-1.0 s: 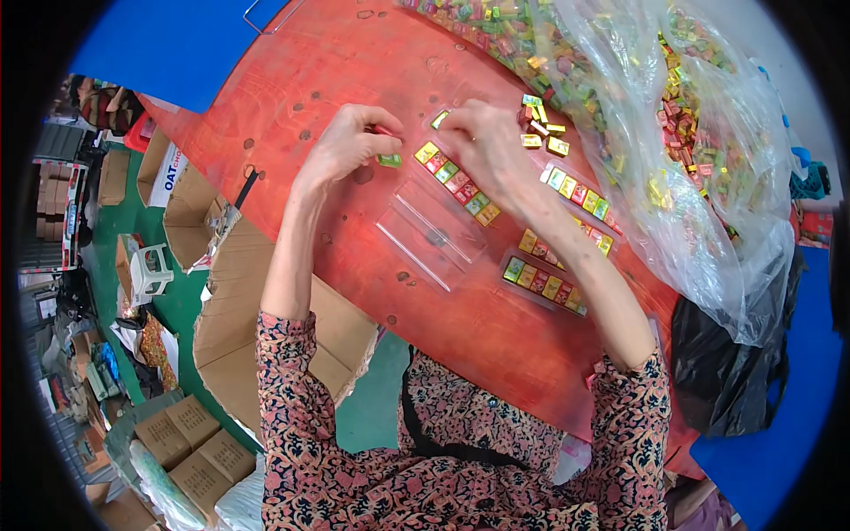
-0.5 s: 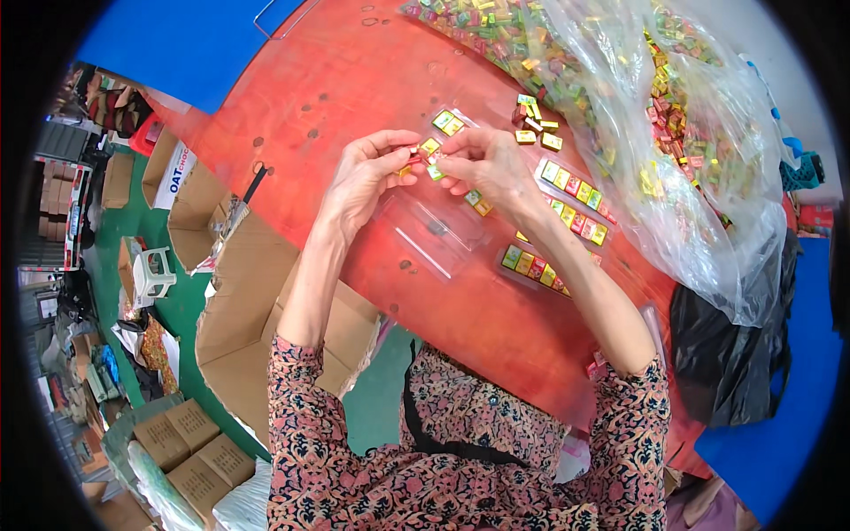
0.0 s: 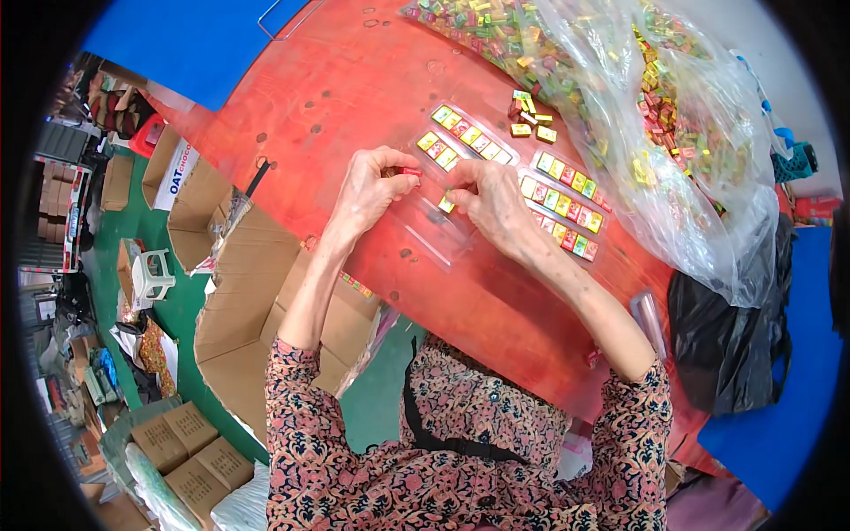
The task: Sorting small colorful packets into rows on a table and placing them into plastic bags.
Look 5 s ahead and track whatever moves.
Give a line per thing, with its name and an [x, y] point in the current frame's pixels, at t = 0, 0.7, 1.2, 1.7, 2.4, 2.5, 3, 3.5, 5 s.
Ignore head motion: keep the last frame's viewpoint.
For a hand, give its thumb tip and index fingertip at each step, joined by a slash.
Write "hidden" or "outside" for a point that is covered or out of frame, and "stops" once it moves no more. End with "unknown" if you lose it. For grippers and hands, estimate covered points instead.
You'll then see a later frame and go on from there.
red candy packet: [412, 171] [391, 165] [433, 181] [439, 194] [438, 195] [438, 195] [437, 192] stops
red candy packet: hidden hidden hidden hidden hidden hidden [441, 186] hidden [444, 209]
yellow candy packet: [390, 164] [371, 169] hidden hidden hidden hidden hidden hidden [411, 164]
left hand: [416, 177]/[418, 165] [398, 171]/[400, 160] [432, 190]/[436, 176] [437, 193]/[434, 190] [427, 197]/[428, 188] [428, 195]/[429, 185] [439, 198]/[441, 172] [431, 197]/[439, 179] [404, 143]/[424, 152]
right hand: [454, 192]/[453, 189] [460, 198]/[462, 193] [460, 199]/[462, 192] [460, 205]/[462, 199] [458, 207]/[463, 202] [458, 207]/[464, 202] [450, 185]/[456, 177] [462, 217]/[466, 207] [462, 223]/[456, 213]

